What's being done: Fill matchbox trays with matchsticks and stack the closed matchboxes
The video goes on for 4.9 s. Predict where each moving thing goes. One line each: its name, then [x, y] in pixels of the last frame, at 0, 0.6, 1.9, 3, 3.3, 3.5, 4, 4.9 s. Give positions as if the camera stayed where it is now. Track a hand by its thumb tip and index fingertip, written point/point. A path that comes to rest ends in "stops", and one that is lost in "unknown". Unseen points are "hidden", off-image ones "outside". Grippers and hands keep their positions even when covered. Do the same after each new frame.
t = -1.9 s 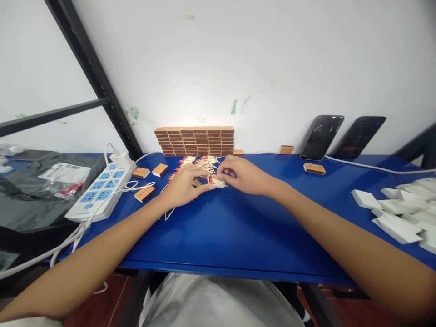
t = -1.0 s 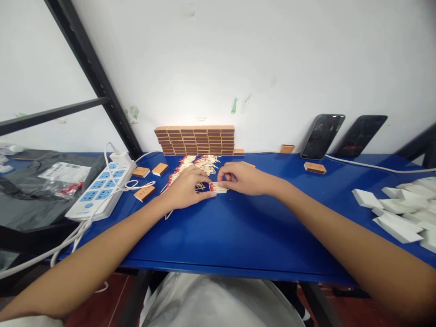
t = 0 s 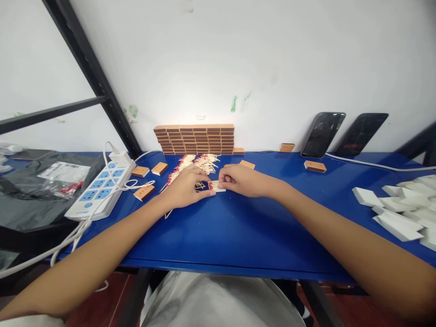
white tray filled with matches: [217, 186] [217, 186] [215, 180] [215, 174] [214, 174] stops
orange matchbox sleeve: [247, 164] [247, 164] [247, 166] [229, 169] [228, 168] [226, 168] [226, 169] [220, 172]
left hand: [217, 195]/[213, 186] [216, 195]/[213, 187] [216, 188]/[211, 179] [214, 182]/[210, 172] [214, 181]/[209, 174] [213, 181]/[209, 175] [213, 180]/[218, 168] [216, 184]/[214, 165]
right hand: [220, 186]/[225, 186] [219, 186]/[223, 186] [250, 174]/[242, 161] [232, 177]/[225, 168] [230, 178]/[223, 166] [228, 177]/[222, 166] [228, 178]/[222, 167] [222, 182]/[216, 169]

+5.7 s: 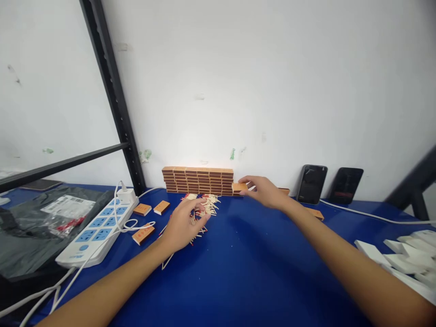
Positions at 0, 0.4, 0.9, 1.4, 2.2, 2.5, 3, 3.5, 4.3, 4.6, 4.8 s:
white matchbox tray: hidden hidden hidden hidden [226, 213] [219, 217] [195, 190] [200, 199] [220, 224] [221, 228] [223, 230]
pinch of red-tipped matchsticks: hidden hidden hidden hidden hidden hidden hidden [214, 216] [223, 222] [224, 229] [225, 229]
left hand: [208, 214]/[208, 201] [210, 217]/[211, 206] [210, 215]/[211, 206] [212, 216]/[211, 208] [218, 225]/[216, 208] [215, 224]/[214, 215] [195, 198]/[189, 192] [199, 204]/[195, 198] [219, 234]/[217, 222] [220, 238]/[219, 223] [221, 240]/[220, 224]
right hand: [240, 192]/[238, 185] [238, 190]/[238, 184] [252, 188]/[253, 185] [297, 189]/[306, 190] [231, 218]/[230, 209] [221, 222]/[223, 215] [221, 214]/[221, 211] [216, 217]/[221, 221] [230, 223]/[233, 226] [230, 230]/[231, 233] [230, 229]/[231, 232]

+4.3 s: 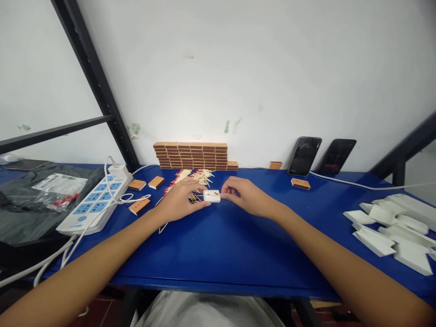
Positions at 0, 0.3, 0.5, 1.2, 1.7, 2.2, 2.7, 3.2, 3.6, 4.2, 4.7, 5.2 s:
white matchbox tray: [212, 195] [213, 198] [214, 200] [208, 188] [195, 174] [200, 179] [202, 182] [204, 185] [204, 186] [207, 191] [211, 198] [206, 188]
pinch of red-tipped matchsticks: hidden hidden hidden hidden hidden [218, 194] [225, 208] [227, 204] [227, 206] [236, 208] [216, 192] hidden
left hand: [211, 204]/[209, 193] [212, 207]/[211, 194] [213, 208]/[212, 195] [208, 196]/[205, 185] [196, 180]/[191, 174] [201, 186]/[195, 179] [203, 189]/[197, 182] [204, 191]/[199, 184] [204, 192]/[199, 185] [206, 198]/[202, 188] [211, 206]/[209, 194] [207, 195]/[203, 185]
right hand: [222, 194]/[224, 197] [221, 200]/[222, 202] [221, 199]/[222, 201] [219, 190]/[218, 192] [203, 195]/[203, 197] [219, 194]/[220, 197] [226, 204]/[228, 208] [227, 196]/[229, 199] [227, 207]/[223, 205] [236, 211]/[239, 211] [219, 190]/[220, 194] [216, 188]/[215, 191]

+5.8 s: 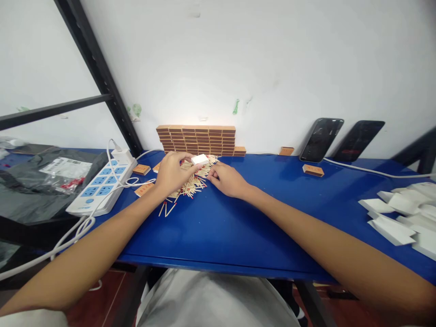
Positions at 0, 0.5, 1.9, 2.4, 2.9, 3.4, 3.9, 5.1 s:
white matchbox tray: [200, 160] [200, 160] [207, 168] [200, 158] [203, 162] [206, 166] [209, 173] [210, 171]
left hand: [201, 166]/[196, 159] [201, 164]/[196, 159] [209, 175]/[204, 166] [199, 164]/[195, 159] [203, 168]/[198, 160] [207, 172]/[200, 166] [209, 179]/[204, 172] [210, 177]/[204, 169]
right hand: [209, 177]/[210, 181] [204, 178]/[205, 181] [216, 172]/[216, 175] [198, 183]/[204, 183] [222, 188]/[224, 192] [222, 183]/[226, 184] [225, 186]/[231, 191] [221, 185]/[224, 188]

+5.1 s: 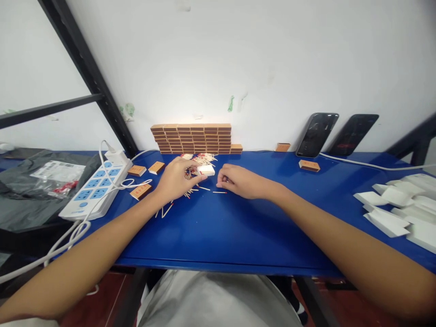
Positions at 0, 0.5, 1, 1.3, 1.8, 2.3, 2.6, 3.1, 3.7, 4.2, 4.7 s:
white matchbox tray: [206, 170] [206, 170] [206, 170] [207, 170] [207, 170] [207, 171] [208, 171] [210, 175] [214, 176] [213, 172] [211, 171]
pinch of red-tipped matchsticks: hidden [226, 179] [226, 179] [226, 180] [226, 179] [224, 177] [223, 172] [213, 166] [213, 169] hidden hidden
left hand: [207, 176]/[201, 168] [206, 175]/[200, 171] [206, 176]/[200, 169] [206, 176]/[201, 170] [206, 177]/[201, 170] [207, 177]/[202, 170] [207, 178]/[202, 170] [210, 181]/[205, 172] [213, 183]/[209, 173] [211, 178]/[207, 169] [211, 177]/[206, 167]
right hand: [218, 184]/[221, 186] [225, 169]/[225, 172] [223, 172]/[225, 173] [222, 176]/[227, 178] [228, 184]/[234, 184] [225, 178]/[230, 183] [225, 171]/[226, 175] [222, 167]/[213, 169] [212, 164]/[214, 166] [213, 163]/[215, 167] [216, 163]/[216, 164]

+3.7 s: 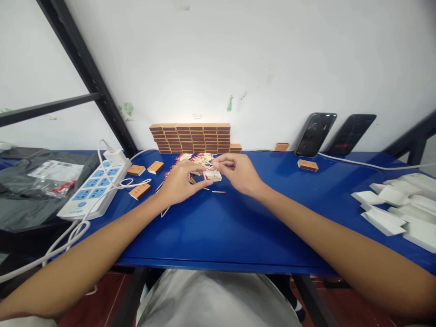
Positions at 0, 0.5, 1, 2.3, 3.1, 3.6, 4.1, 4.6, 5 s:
white matchbox tray: [213, 175] [211, 171] [210, 170] [203, 163] [204, 164] [204, 165] [206, 170] stops
red-tipped matchstick: [219, 192] [219, 192] [219, 192] [218, 185] [217, 188] [219, 185] [221, 181] [224, 178] [227, 175]
red-tipped matchstick: [205, 189] [205, 189] [205, 189] hidden hidden hidden hidden [228, 181] [229, 180]
left hand: [212, 183]/[208, 173] [210, 178]/[206, 169] [210, 177]/[205, 166] [204, 169]/[197, 162] [204, 170]/[198, 163] [205, 171]/[198, 164] [207, 176]/[201, 169] stops
right hand: [211, 163]/[213, 166] [212, 162]/[214, 166] [215, 163]/[215, 163] [213, 180]/[215, 183] [220, 188]/[222, 187] [222, 187]/[228, 187] [224, 180]/[228, 182] [228, 179]/[231, 180] [229, 179]/[235, 182]

